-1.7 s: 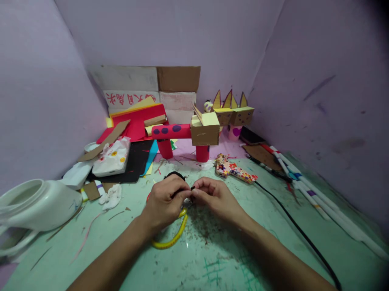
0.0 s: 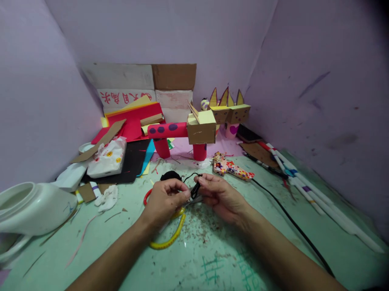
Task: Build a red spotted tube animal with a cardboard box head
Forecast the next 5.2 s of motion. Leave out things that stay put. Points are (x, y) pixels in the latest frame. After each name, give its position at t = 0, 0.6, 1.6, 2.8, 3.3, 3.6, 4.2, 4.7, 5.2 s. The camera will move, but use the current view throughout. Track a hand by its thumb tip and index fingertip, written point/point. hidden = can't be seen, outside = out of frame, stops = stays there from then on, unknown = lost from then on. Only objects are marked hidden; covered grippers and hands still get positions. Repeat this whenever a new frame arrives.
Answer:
black yarn strand bundle: (195, 189) (195, 189) (189, 191) (188, 197) (187, 194) (188, 191) (189, 191) (188, 193) (189, 195)
left hand: (193, 193)/(188, 194) (192, 194)/(188, 196) (188, 189)/(187, 188) (194, 192)/(181, 193) (187, 185)/(181, 186) (188, 188)/(184, 188) (190, 189)/(185, 187) (190, 189)/(182, 191) (188, 189)/(183, 191)
right hand: (197, 180)/(201, 183) (197, 180)/(198, 184) (187, 190)/(190, 191) (185, 195)/(187, 194) (188, 188)/(186, 187) (187, 188)/(188, 188) (186, 185)/(189, 187) (185, 191)/(187, 189) (187, 191)/(189, 190)

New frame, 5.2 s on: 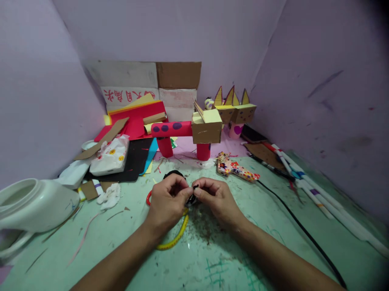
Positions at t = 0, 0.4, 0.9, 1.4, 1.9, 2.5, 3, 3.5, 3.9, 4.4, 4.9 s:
black yarn strand bundle: (193, 195) (195, 192) (201, 182) (202, 181) (205, 176) (200, 181) (198, 183) (197, 187) (198, 187) (200, 181) (204, 177)
left hand: (193, 189)/(187, 191) (188, 184)/(188, 187) (201, 189)/(202, 174) (203, 194)/(199, 179) (195, 187)/(196, 184) (197, 190)/(196, 192) (189, 181)/(195, 187) (194, 195)/(197, 187) (191, 199)/(192, 198) (191, 196)/(192, 193) (192, 186)/(193, 183)
right hand: (192, 191)/(193, 191) (197, 184)/(197, 185) (205, 177)/(205, 175) (205, 173)/(206, 173) (208, 169)/(211, 170) (201, 175)/(205, 174) (203, 174)/(205, 173) (199, 178)/(202, 177) (202, 176)/(204, 175) (202, 175)/(207, 175) (206, 173)/(211, 174)

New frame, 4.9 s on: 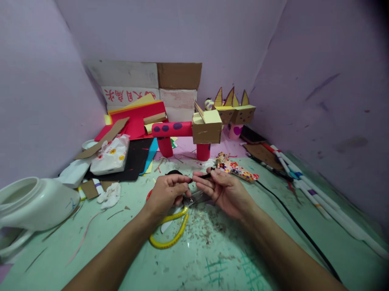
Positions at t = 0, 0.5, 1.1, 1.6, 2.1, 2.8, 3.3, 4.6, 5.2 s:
black yarn strand bundle: (204, 176) (208, 171) (193, 192) (193, 196) (194, 194) (201, 189) (199, 190) (198, 186) (193, 190)
left hand: (192, 186)/(193, 183) (190, 187)/(191, 187) (189, 188)/(193, 195) (188, 186)/(192, 193) (189, 186)/(193, 185) (194, 186)/(194, 184) (198, 194)/(195, 197) (188, 180)/(186, 180) (194, 186)/(195, 189)
right hand: (206, 173)/(211, 173) (212, 166)/(219, 170) (191, 190)/(194, 191) (188, 196)/(194, 197) (191, 195)/(193, 196) (202, 179)/(201, 181) (199, 176)/(197, 179) (199, 176)/(198, 178) (193, 184)/(191, 187)

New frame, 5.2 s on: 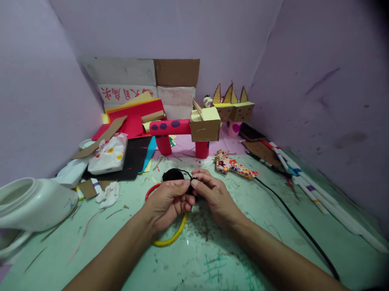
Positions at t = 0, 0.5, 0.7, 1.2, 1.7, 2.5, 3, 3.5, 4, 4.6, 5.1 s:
black yarn strand bundle: (192, 188) (190, 188) (190, 187) (188, 189) (191, 187) (191, 187) (196, 187) (200, 181) stops
left hand: (193, 184)/(194, 187) (192, 186)/(187, 190) (191, 186)/(185, 186) (188, 188)/(185, 192) (194, 187)/(190, 192) (195, 184)/(188, 190) (201, 184)/(198, 194) (202, 191)/(196, 203) (189, 174)/(194, 185) (194, 183)/(197, 189) (190, 185)/(188, 187)
right hand: (191, 182)/(189, 186) (190, 183)/(189, 183) (191, 182)/(185, 177) (189, 188)/(186, 181) (193, 183)/(189, 184) (191, 184)/(190, 185) (193, 180)/(197, 184) (201, 174)/(201, 176) (204, 170)/(211, 171) (206, 170)/(207, 172) (208, 169)/(208, 169)

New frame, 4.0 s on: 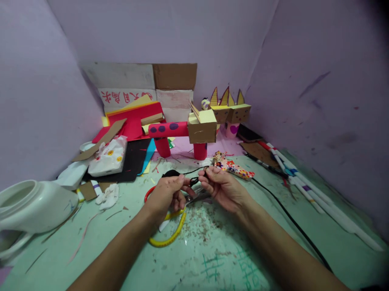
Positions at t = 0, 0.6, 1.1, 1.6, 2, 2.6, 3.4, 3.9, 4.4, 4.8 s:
black yarn strand bundle: (195, 180) (196, 183) (195, 181) (194, 184) (192, 184) (194, 186) stops
left hand: (187, 175)/(192, 186) (192, 184)/(195, 190) (188, 186)/(186, 188) (190, 191)/(189, 193) (187, 188)/(189, 184) (190, 191)/(189, 190) (190, 181)/(187, 177) (193, 183)/(189, 183) (191, 184)/(189, 189) (194, 180)/(188, 192)
right hand: (202, 171)/(208, 172) (203, 171)/(204, 173) (205, 170)/(205, 170) (202, 172)/(202, 172) (201, 173)/(201, 173) (202, 172)/(201, 173) (192, 179)/(192, 183) (192, 178)/(193, 181) (194, 177)/(194, 179) (192, 180)/(192, 181)

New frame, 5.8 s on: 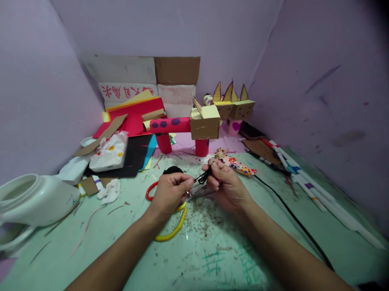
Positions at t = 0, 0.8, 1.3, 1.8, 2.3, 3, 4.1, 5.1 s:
black yarn strand bundle: (204, 176) (205, 173) (205, 172) (195, 184) (193, 190) (192, 187) (197, 183) (190, 192)
left hand: (197, 180)/(194, 185) (191, 180)/(192, 183) (185, 179)/(187, 180) (188, 180)/(191, 185) (189, 184)/(192, 187) (191, 183)/(192, 178) (194, 184)/(194, 183) (186, 183)/(190, 187)
right hand: (210, 163)/(209, 166) (215, 159)/(216, 162) (217, 159)/(216, 161) (198, 171)/(199, 175) (190, 178)/(192, 181) (191, 178)/(192, 181) (199, 176)/(196, 178) (188, 181)/(191, 185)

